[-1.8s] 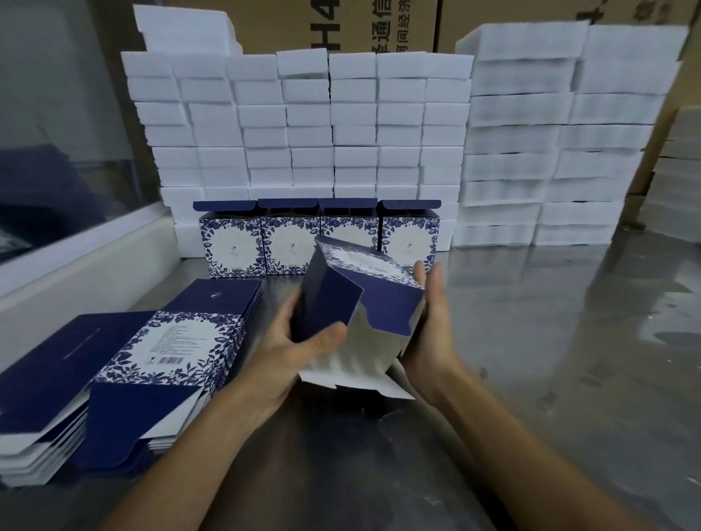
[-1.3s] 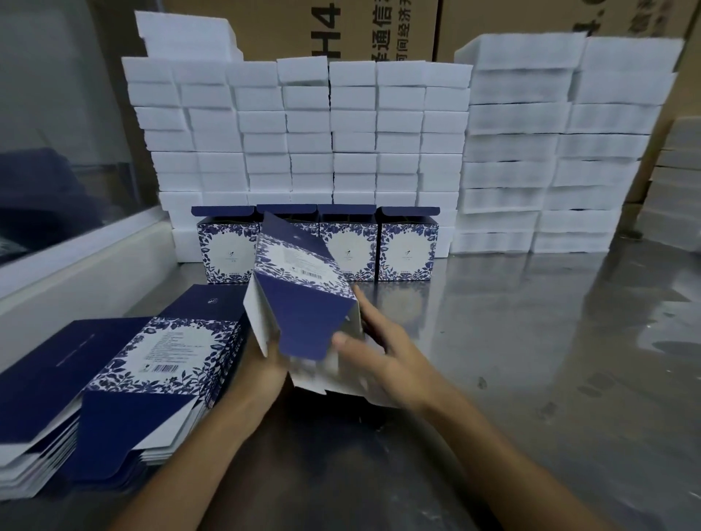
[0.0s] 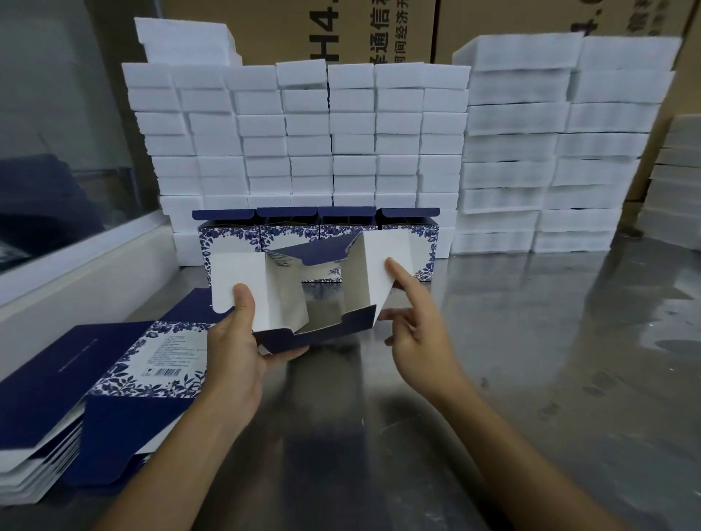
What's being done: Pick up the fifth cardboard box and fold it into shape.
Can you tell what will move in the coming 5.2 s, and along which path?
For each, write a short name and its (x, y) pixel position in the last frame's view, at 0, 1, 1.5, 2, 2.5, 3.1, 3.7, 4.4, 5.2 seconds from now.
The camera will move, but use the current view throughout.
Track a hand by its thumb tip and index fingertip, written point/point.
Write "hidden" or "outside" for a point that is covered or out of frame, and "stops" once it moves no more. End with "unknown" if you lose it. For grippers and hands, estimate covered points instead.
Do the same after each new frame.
navy floral cardboard box: (318, 287) (326, 287) (326, 283) (334, 285) (342, 289) (348, 303) (317, 307) (327, 311) (326, 308)
left hand: (243, 282)/(271, 288) (294, 309)/(302, 333) (314, 325)/(326, 336) (322, 326)/(330, 331) (324, 328)/(333, 338) (318, 327)/(300, 274) (306, 301)/(294, 299) (318, 306)/(300, 308) (309, 304)/(295, 308)
right hand: (398, 318)/(385, 264) (382, 303)/(394, 324) (339, 333)/(343, 370) (374, 304)/(372, 346) (400, 301)/(393, 339) (404, 317)/(392, 285) (359, 304)/(354, 311) (358, 330)/(375, 336) (362, 356)/(365, 321)

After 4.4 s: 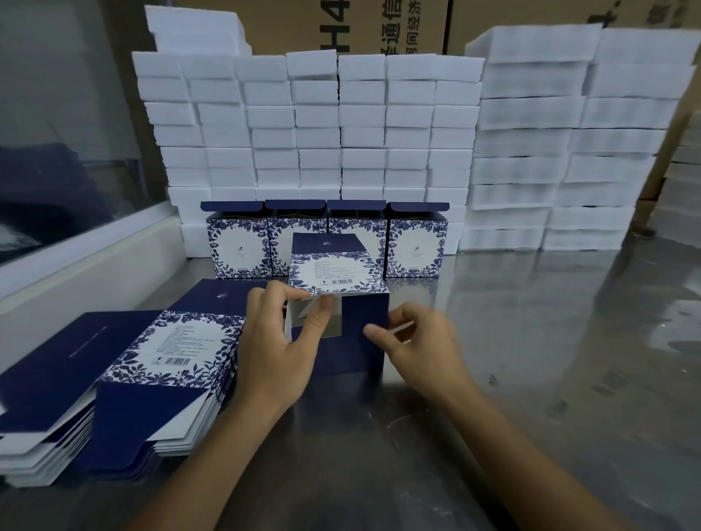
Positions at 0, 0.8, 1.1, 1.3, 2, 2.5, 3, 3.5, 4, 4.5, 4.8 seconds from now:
navy floral cardboard box: (336, 304) (335, 301) (347, 302) (363, 306) (357, 306) stops
left hand: (329, 298)/(309, 301) (319, 296)/(304, 300) (324, 312)/(328, 297) (309, 299)/(323, 277) (328, 324)/(306, 350) (329, 356)/(320, 364) (313, 312)/(312, 325) (323, 306)/(327, 291) (330, 303)/(332, 296) (339, 315)/(330, 294) (351, 339)/(328, 290)
right hand: (366, 324)/(383, 330) (369, 350)/(372, 315) (369, 305)/(377, 272) (396, 284)/(397, 300) (386, 297)/(392, 303) (399, 300)/(391, 291) (411, 287)/(389, 285) (359, 308)/(365, 299) (356, 307)/(357, 296) (379, 300)/(380, 293) (389, 298)/(391, 290)

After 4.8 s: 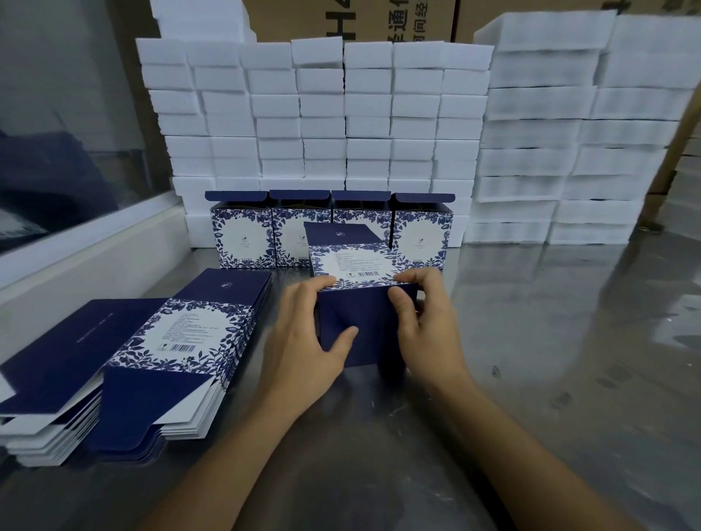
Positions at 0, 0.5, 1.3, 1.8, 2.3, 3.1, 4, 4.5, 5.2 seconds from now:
navy floral cardboard box: (357, 298) (350, 302) (344, 297) (327, 284) (365, 293) (347, 292) (355, 289) (355, 298) (356, 304)
left hand: (354, 328)/(333, 279) (335, 326)/(309, 283) (289, 286)/(289, 288) (309, 283)/(301, 277) (366, 348)/(316, 302) (356, 358)/(316, 298) (366, 339)/(308, 263) (353, 316)/(328, 268) (289, 291)/(302, 312)
right hand: (394, 288)/(395, 280) (358, 322)/(392, 283) (399, 287)/(392, 289) (393, 304)/(382, 296) (412, 270)/(377, 294) (390, 294)/(398, 333) (377, 285)/(378, 303) (404, 255)/(392, 250) (399, 272)/(394, 266)

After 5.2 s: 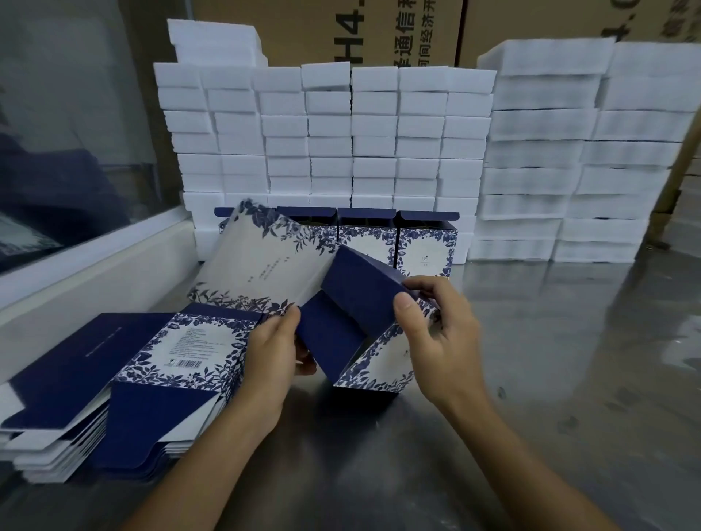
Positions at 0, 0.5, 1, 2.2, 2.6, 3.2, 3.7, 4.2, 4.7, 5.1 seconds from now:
left hand: (294, 308)/(307, 329) (314, 310)/(323, 338) (347, 322)/(336, 354) (296, 305)/(315, 318) (344, 327)/(303, 286) (306, 300)/(319, 294) (314, 300)/(306, 282) (323, 307)/(321, 288) (332, 309)/(334, 290) (343, 316)/(339, 294)
right hand: (405, 293)/(400, 286) (390, 291)/(402, 280) (400, 281)/(408, 275) (407, 307)/(419, 286) (425, 294)/(393, 300) (411, 294)/(373, 292) (392, 303)/(405, 259) (387, 304)/(387, 282) (351, 318)/(344, 305) (368, 310)/(377, 300)

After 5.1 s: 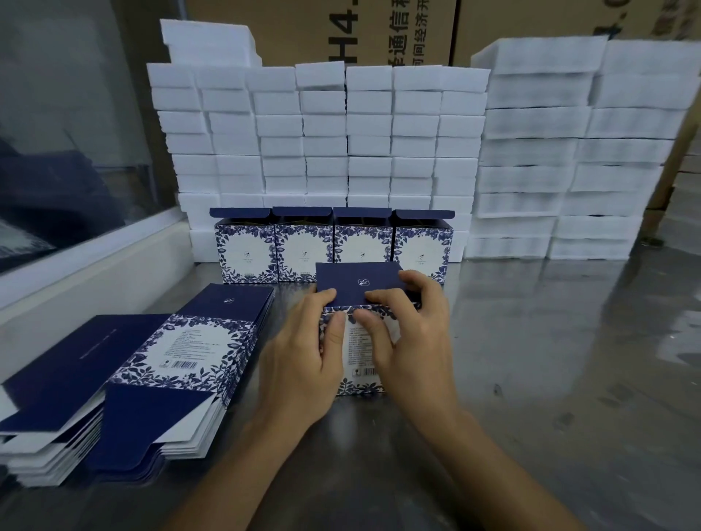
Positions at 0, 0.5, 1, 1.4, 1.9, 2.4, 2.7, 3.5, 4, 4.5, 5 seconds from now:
navy floral cardboard box: (359, 326) (360, 325) (349, 322) (360, 324) (352, 329) (359, 337) (355, 338) (355, 332) (356, 331) (357, 329) (381, 315)
left hand: (339, 315)/(334, 294) (338, 313)/(333, 289) (314, 314)/(294, 274) (307, 310)/(302, 285) (296, 308)/(296, 295) (309, 301)/(307, 259) (318, 309)/(325, 286) (324, 308)/(329, 298) (323, 309)/(328, 293) (319, 310)/(325, 292) (341, 329)/(339, 281)
right hand: (364, 309)/(372, 299) (380, 300)/(389, 294) (391, 305)/(404, 280) (403, 299)/(397, 312) (368, 324)/(420, 267) (365, 317)/(404, 258) (375, 307)/(381, 291) (350, 312)/(354, 302) (385, 306)/(383, 293) (405, 301)/(395, 293) (356, 327)/(355, 290)

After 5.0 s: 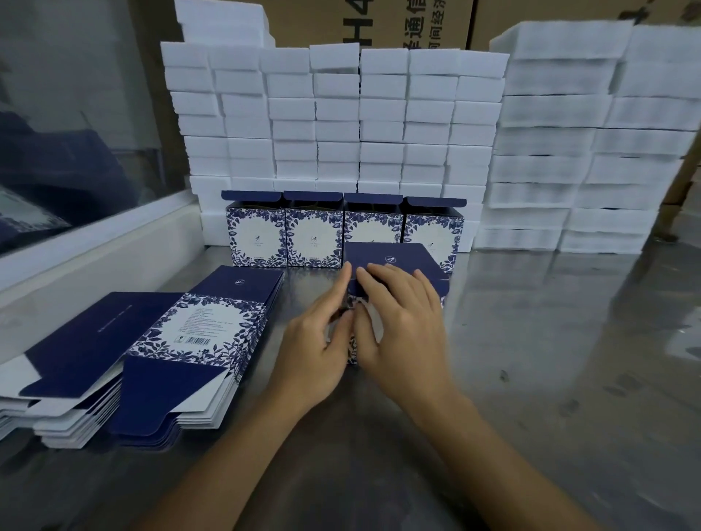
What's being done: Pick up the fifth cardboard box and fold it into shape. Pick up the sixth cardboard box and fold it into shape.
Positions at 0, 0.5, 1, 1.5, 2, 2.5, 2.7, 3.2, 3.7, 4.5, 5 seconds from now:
navy floral cardboard box: (392, 298) (503, 284) (504, 256) (487, 238) stops
navy floral cardboard box: (161, 331) (161, 331) (161, 331) (161, 331) (161, 331) (161, 331) (167, 333) (169, 332) (163, 323) (320, 268) (361, 288)
left hand: (352, 311)/(351, 263) (338, 341)/(335, 329) (340, 332)/(337, 327) (340, 332)/(335, 326) (341, 332)/(337, 329) (267, 316)/(230, 295) (259, 316)/(212, 308) (256, 318)/(216, 313) (236, 325)/(253, 304) (369, 326)/(389, 309) (323, 298)/(303, 266)
right hand: (367, 309)/(367, 273) (462, 288)/(478, 250) (484, 263)/(493, 230) (447, 284)/(454, 280) (435, 301)/(438, 307) (426, 326)/(424, 327) (433, 322)/(429, 330) (434, 319)/(430, 326) (434, 320)/(431, 331) (388, 292)/(369, 303) (435, 291)/(423, 300)

